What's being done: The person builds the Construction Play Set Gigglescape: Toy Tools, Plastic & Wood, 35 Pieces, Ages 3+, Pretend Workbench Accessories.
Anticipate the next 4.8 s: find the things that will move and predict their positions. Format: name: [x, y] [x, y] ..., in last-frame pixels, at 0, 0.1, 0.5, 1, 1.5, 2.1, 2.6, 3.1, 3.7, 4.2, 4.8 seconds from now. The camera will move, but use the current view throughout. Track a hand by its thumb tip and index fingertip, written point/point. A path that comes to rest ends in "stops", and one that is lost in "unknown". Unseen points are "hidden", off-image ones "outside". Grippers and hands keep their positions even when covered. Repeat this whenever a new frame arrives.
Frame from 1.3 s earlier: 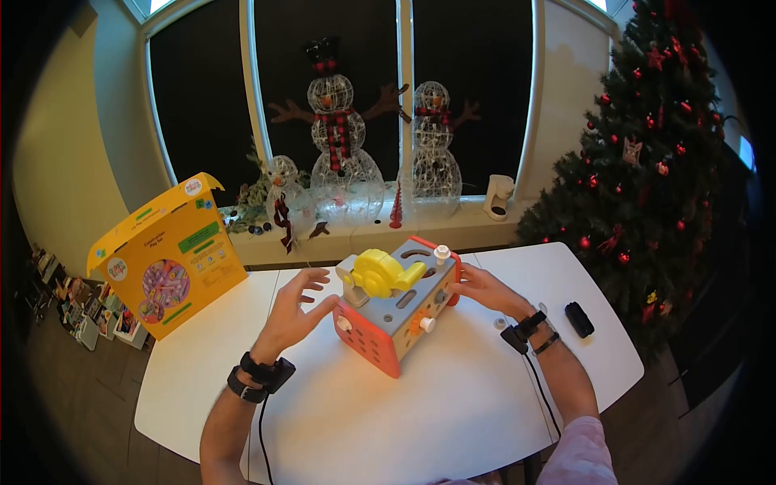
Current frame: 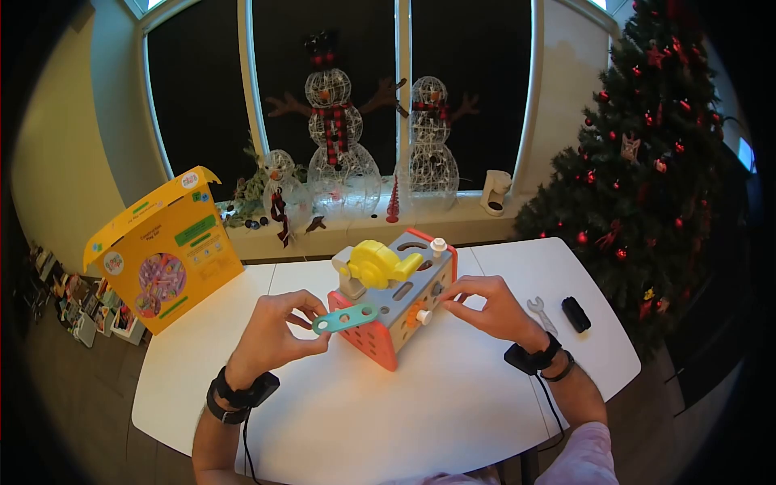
teal three-hole strip: [344, 319] [364, 318] [386, 310] [386, 301] stops
gray toy wrench: [543, 316] [543, 316] [543, 316] [543, 316] [543, 316] [543, 316] [543, 316] [543, 316] [543, 316] [500, 313] [449, 307]
left hand: [328, 333]/[325, 314] [348, 332]/[344, 310] [369, 325]/[365, 302] [370, 315]/[366, 294] [369, 314]/[366, 292] [363, 313]/[358, 289] [297, 321]/[294, 319] [296, 328]/[294, 329] stops
right hand: [449, 301]/[442, 294] [437, 304]/[430, 296] [412, 317]/[404, 294] [410, 305]/[402, 285] unknown

